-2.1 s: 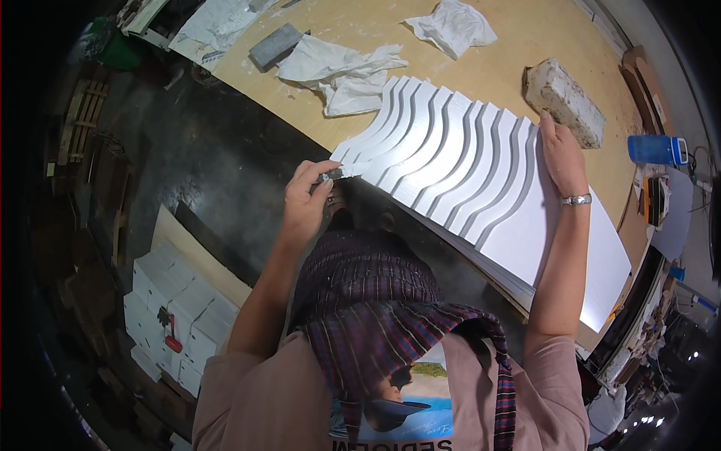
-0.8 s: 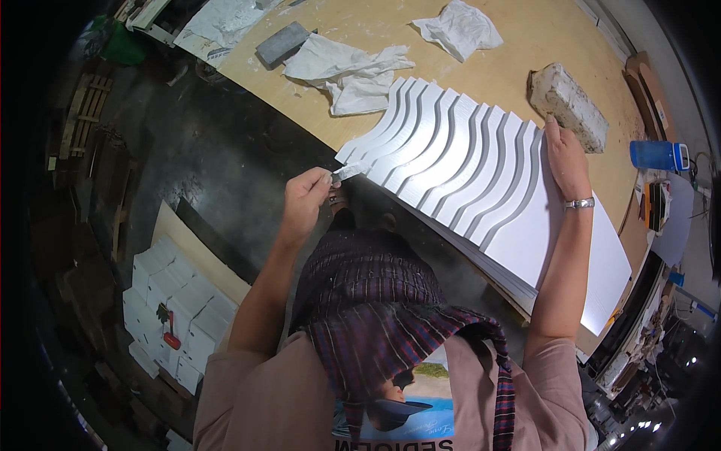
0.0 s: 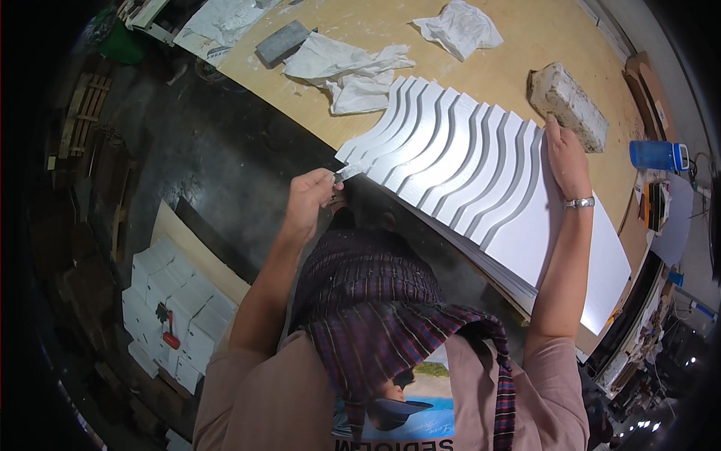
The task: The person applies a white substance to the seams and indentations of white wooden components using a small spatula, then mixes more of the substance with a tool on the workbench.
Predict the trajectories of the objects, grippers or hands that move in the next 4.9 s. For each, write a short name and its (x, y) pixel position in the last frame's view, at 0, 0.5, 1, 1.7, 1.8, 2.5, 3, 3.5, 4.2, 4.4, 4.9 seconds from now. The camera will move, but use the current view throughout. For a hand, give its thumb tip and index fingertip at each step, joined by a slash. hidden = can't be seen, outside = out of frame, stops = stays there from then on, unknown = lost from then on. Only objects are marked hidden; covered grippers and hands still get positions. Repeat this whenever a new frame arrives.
small metal spatula with dark taped handle: (345, 174) (340, 168) (345, 177) (347, 175) (347, 175) (347, 174) (352, 160) (352, 158) (346, 173) (347, 174) (351, 163)
left hand: (332, 178)/(341, 188) (332, 174)/(339, 173) (337, 189)/(336, 177) (340, 184)/(339, 174) (340, 184)/(339, 174) (340, 182)/(339, 172) (351, 168)/(349, 156) (350, 166)/(350, 155) (342, 181)/(341, 172) (343, 180)/(342, 173) (346, 171)/(345, 161)

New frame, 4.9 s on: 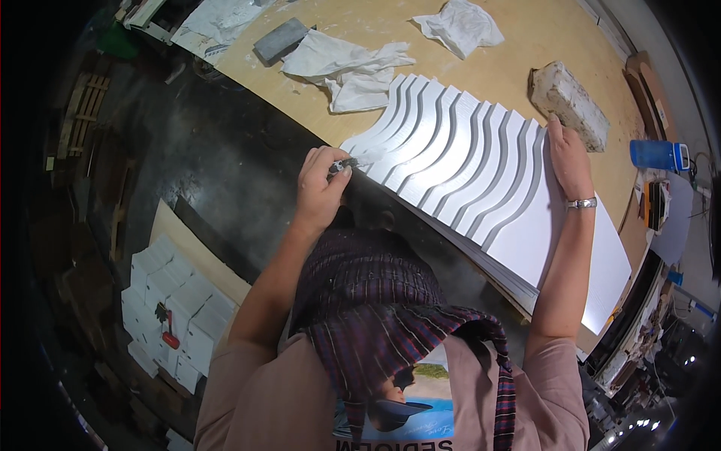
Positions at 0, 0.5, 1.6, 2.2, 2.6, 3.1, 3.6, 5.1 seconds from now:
small metal spatula with dark taped handle: (350, 162) (354, 99) (351, 130) (359, 133) (363, 130) (374, 132) (381, 129) (384, 100)
left hand: (346, 170)/(344, 160) (352, 107)/(355, 100) (346, 122)/(347, 124) (356, 123)/(354, 126) (358, 121)/(357, 124) (373, 123)/(371, 126) (380, 120)/(379, 121) (374, 91)/(374, 97)
right hand: (550, 114)/(556, 141) (553, 117)/(550, 139) (551, 124)/(550, 154) (552, 125)/(552, 155) (552, 125)/(552, 155) (553, 124)/(551, 155) (552, 124)/(551, 155) (548, 122)/(540, 152)

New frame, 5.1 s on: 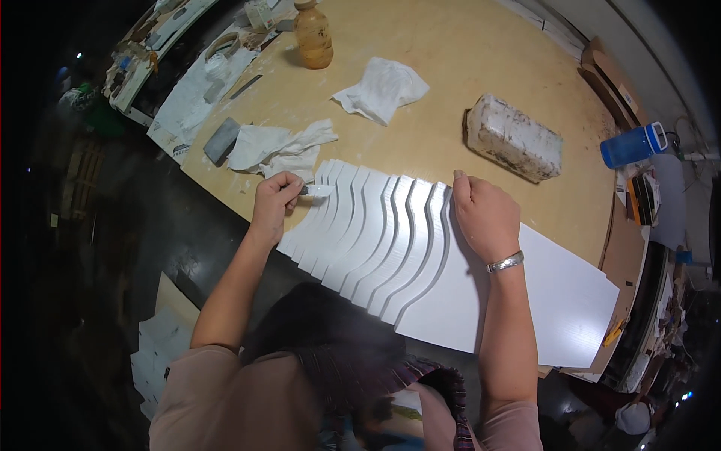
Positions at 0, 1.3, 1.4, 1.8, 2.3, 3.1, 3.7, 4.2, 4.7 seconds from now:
small metal spatula with dark taped handle: (311, 189) (299, 236) (298, 237) (296, 239) (293, 242) (292, 244) (293, 245) (313, 240) (315, 240)
left hand: (300, 182)/(301, 189) (296, 232)/(295, 235) (296, 231)/(295, 236) unknown
right hand: (462, 175)/(466, 207) (462, 171)/(467, 195) stops

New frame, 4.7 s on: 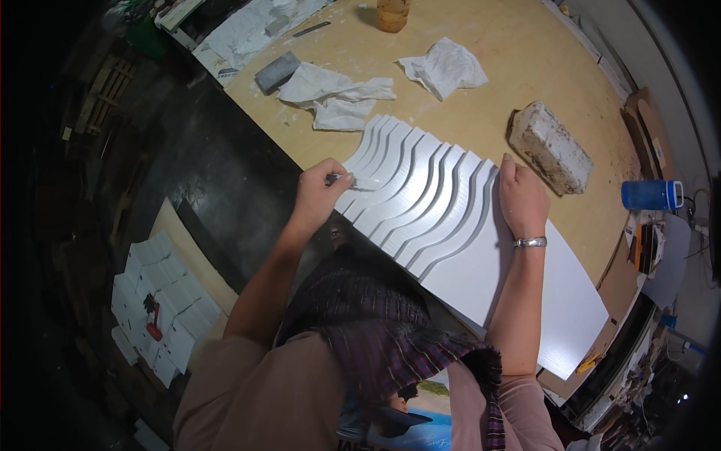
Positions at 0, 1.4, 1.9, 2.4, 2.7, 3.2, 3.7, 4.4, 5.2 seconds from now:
left hand: (350, 178)/(346, 179) (357, 186)/(352, 187) (358, 187)/(352, 185) (353, 188)/(347, 188) (353, 188)/(347, 187) (349, 185)/(345, 185) (359, 171)/(352, 172) (365, 171)/(358, 172) (364, 171)/(359, 173)

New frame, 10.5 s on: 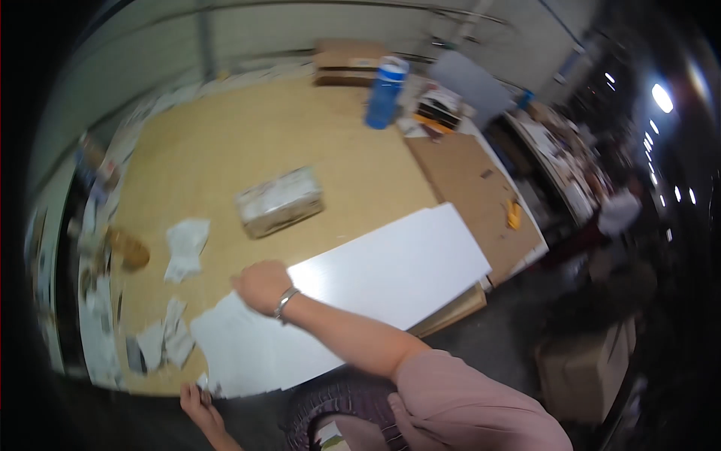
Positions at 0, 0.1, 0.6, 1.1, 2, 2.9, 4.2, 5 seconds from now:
small metal spatula with dark taped handle: (204, 390) (199, 384) (203, 362) (208, 336) (237, 406) (155, 387) (104, 348) (106, 360)
left hand: (192, 382)/(195, 392) (189, 374)/(193, 382) (182, 318)/(184, 329) (210, 329)/(208, 339) (242, 415)/(241, 401) (153, 395)/(153, 394) (100, 349)/(102, 348) (106, 363)/(105, 361)
right hand: (239, 280)/(254, 288) (244, 275)/(257, 284) (283, 286)/(293, 281) (382, 439)/(380, 440) (298, 429)/(303, 429) (164, 406)/(167, 408) (187, 384)/(189, 385) (118, 358)/(122, 362)

